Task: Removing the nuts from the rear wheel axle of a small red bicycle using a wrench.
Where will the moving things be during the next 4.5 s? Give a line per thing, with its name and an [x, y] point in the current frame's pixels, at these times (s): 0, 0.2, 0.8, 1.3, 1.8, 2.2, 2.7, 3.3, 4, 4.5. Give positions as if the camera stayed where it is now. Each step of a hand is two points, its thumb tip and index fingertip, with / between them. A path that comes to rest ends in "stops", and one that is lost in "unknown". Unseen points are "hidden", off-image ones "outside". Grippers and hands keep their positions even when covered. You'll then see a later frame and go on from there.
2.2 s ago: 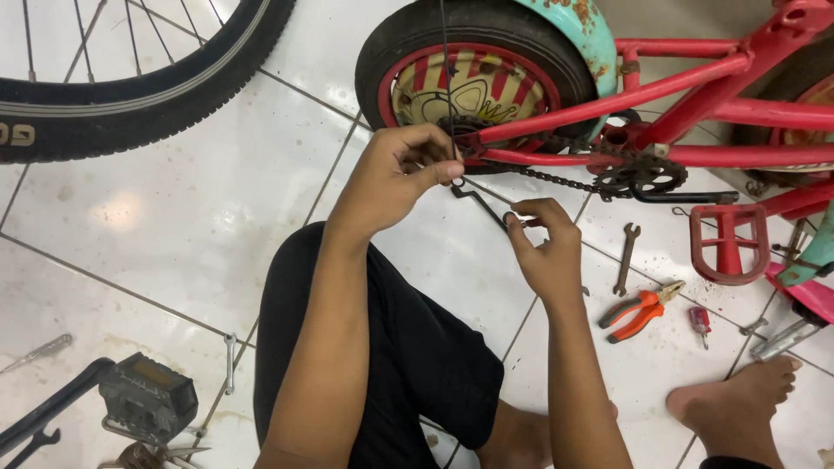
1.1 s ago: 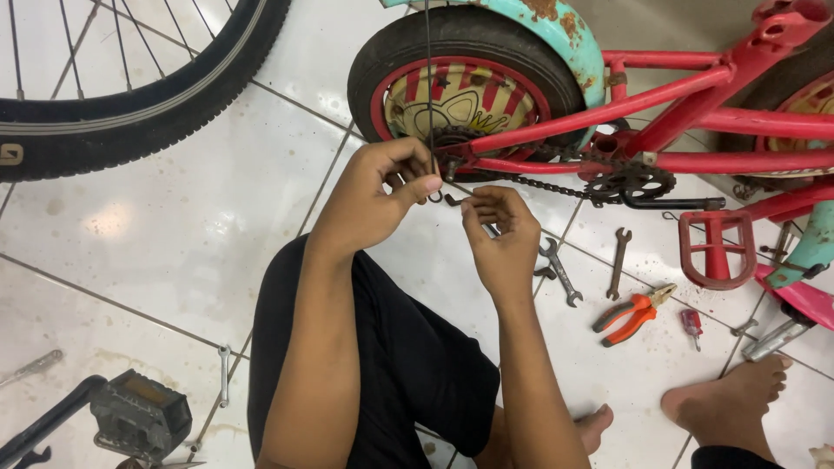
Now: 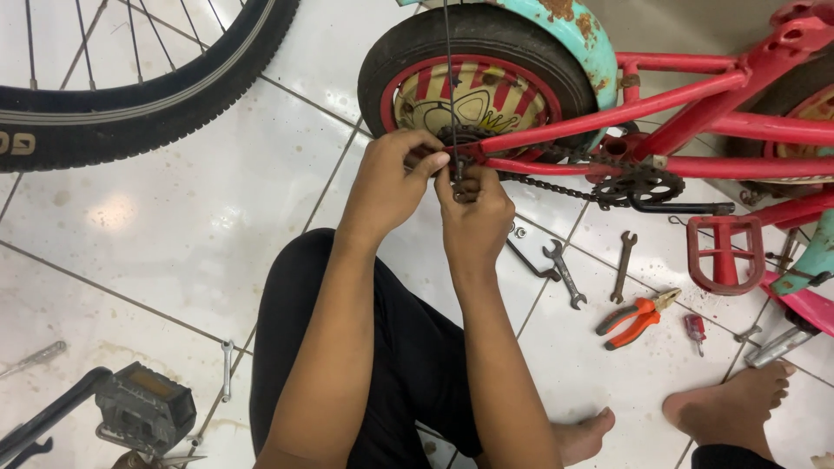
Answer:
thin wire fender stay with loop end: [452, 104] [453, 106] [453, 93] [454, 98] [448, 102] [446, 107] [451, 114] [447, 123] stops
eye-bolt chain tensioner: [459, 176] [460, 176] [459, 170] [460, 170] [457, 173] [454, 187] [461, 200] [442, 238] [419, 222] [402, 219]
small square metal bracket: hidden hidden hidden hidden hidden hidden hidden [303, 237] [325, 222] [322, 219]
left hand: [443, 156]/[445, 153] [439, 157]/[442, 155] [449, 169]/[450, 166] [446, 168]/[449, 170] [444, 171]/[443, 171] [449, 168]/[451, 168] [442, 187]/[440, 179] [257, 205]/[239, 207] [326, 233]/[319, 224] [328, 223]/[315, 219]
right hand: [445, 168]/[461, 175] [448, 164]/[462, 173] [447, 177]/[462, 175] [446, 179]/[460, 172] [447, 179]/[461, 175] [443, 180]/[449, 184] [488, 205]/[477, 200] [430, 237]/[422, 230] [406, 224]/[396, 219] [386, 217]/[377, 212]

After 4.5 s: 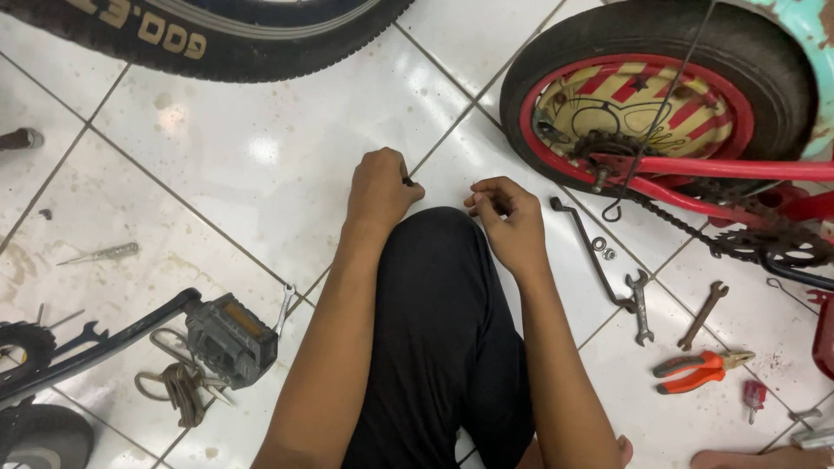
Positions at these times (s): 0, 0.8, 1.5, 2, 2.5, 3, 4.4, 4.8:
small rusty open-end wrench: [702, 315] [702, 315] [702, 315] [702, 315] [702, 315] [702, 315] [686, 318] [662, 278]
thin wire fender stay with loop end: [666, 104] [666, 104] [666, 104] [666, 104] [647, 108] [627, 108] stops
eye-bolt chain tensioner: [496, 205] [606, 241] [634, 274] hidden hidden hidden hidden hidden
small square metal bracket: [408, 181] [528, 217] [643, 251] stops
left hand: [413, 187]/[399, 179] [573, 248]/[581, 234] [580, 247]/[590, 246] [538, 203]/[515, 206] [564, 168]/[570, 168] [531, 225]/[520, 234] [643, 298]/[657, 271] [806, 369]/[733, 348]
right hand: [480, 197]/[471, 190] [620, 246]/[621, 237] [619, 264]/[629, 251] [586, 210]/[574, 209] [593, 159]/[565, 173] [595, 220]/[582, 219] [670, 327]/[672, 317] [630, 278]/[622, 269]

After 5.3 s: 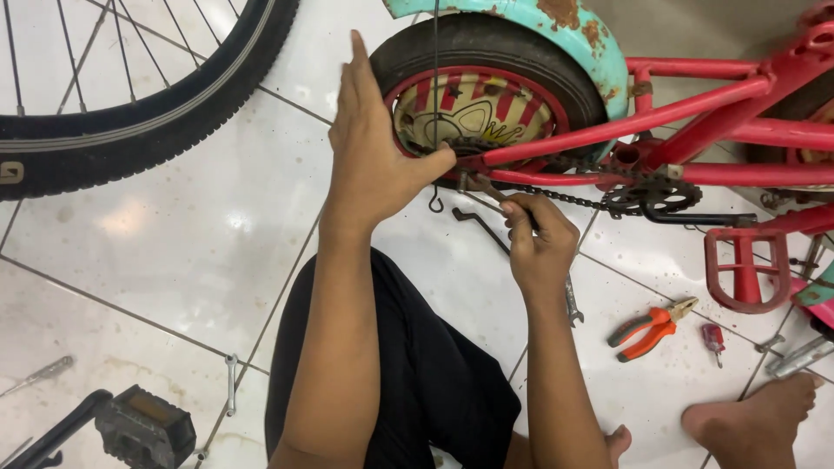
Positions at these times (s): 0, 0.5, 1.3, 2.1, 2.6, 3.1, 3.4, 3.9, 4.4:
small rusty open-end wrench: [502, 199] [494, 189] [501, 187] [592, 273] stops
larger steel open-end wrench: [573, 307] [573, 307] [573, 307] [573, 307] [573, 307] [578, 288] [571, 286] [543, 241] [474, 188]
left hand: [447, 154]/[359, 42] [438, 154]/[377, 46] [435, 155]/[378, 46] [599, 274]/[608, 267] [553, 279]/[555, 268] [527, 267]/[526, 254] [538, 260]/[540, 230] [578, 236]/[552, 232] [419, 150]/[349, 40]
right hand: [508, 205]/[507, 203] [503, 195]/[503, 188] [504, 189]/[512, 190] [593, 279]/[595, 271] [602, 298]/[600, 287] [556, 306]/[565, 292] [561, 298]/[560, 285] [544, 260]/[553, 255] [485, 197]/[501, 191]

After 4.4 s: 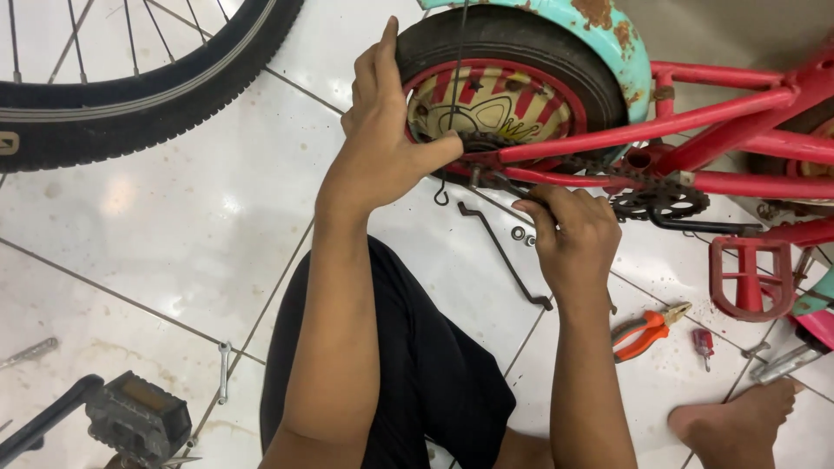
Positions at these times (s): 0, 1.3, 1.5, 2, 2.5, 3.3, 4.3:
larger steel open-end wrench: [524, 193] [513, 189] [511, 187] [511, 185] [506, 186] [473, 230] [489, 252]
left hand: [453, 147]/[391, 25] [453, 141]/[409, 30] [453, 140]/[409, 28] [453, 145]/[409, 20] [467, 142]/[415, 26] [473, 151]/[425, 27] [484, 141]/[425, 23]
right hand: [516, 199]/[534, 194] [497, 190]/[529, 201] [499, 187]/[525, 197] [506, 184]/[516, 199] [506, 181]/[516, 198] [468, 239]/[471, 253] [470, 259]/[485, 242]

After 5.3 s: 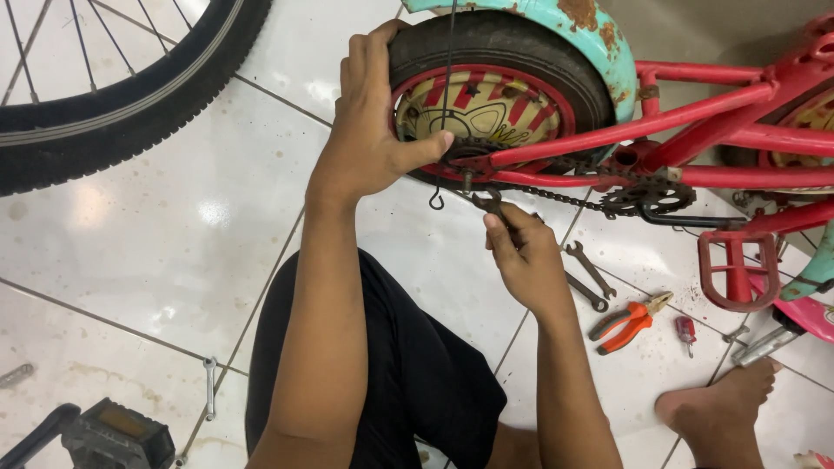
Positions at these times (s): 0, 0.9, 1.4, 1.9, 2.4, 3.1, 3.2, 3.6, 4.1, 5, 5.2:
larger steel open-end wrench: [508, 221] [515, 188] [504, 192] [484, 191] [504, 210] [540, 244] [542, 235] [564, 210] [543, 195] [543, 188] [546, 180]
left hand: [452, 145]/[404, 26] [448, 146]/[409, 26] [449, 147]/[409, 24] [450, 149]/[410, 28] [455, 157]/[430, 23] [467, 152]/[424, 30] stops
right hand: [487, 218]/[486, 236] [505, 189]/[535, 196] [489, 189]/[505, 199] [489, 196]/[485, 204] [394, 195]/[393, 205] [549, 242]/[527, 250] [543, 238]/[528, 237] [554, 206]/[564, 200] [528, 190]/[578, 191] [529, 185]/[576, 186] [529, 183]/[578, 178]

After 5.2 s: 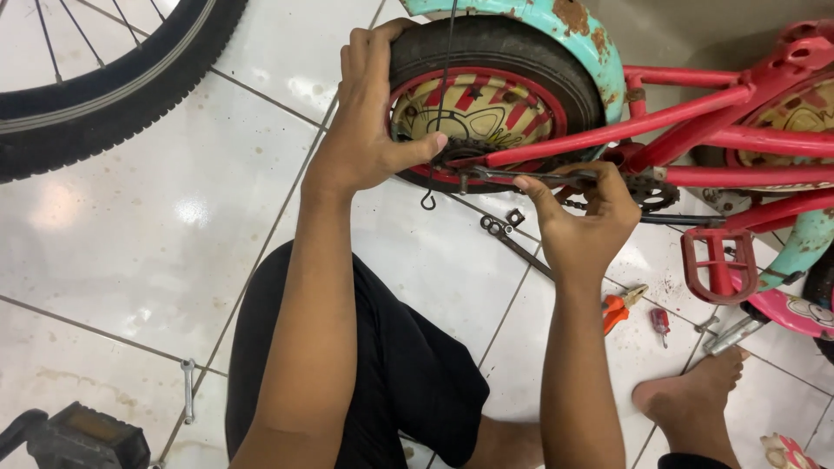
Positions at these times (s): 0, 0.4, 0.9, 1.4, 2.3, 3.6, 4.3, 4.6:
larger steel open-end wrench: [532, 176] [527, 176] [521, 174] [522, 168] [525, 225] [526, 219] [505, 193] [507, 183]
right hand: [515, 179]/[563, 173] [529, 182]/[561, 175] [525, 170]/[555, 170] [519, 172]/[557, 172] [525, 222]/[498, 216] [511, 231]/[521, 200] [504, 199]/[504, 184] [511, 181]/[515, 180]

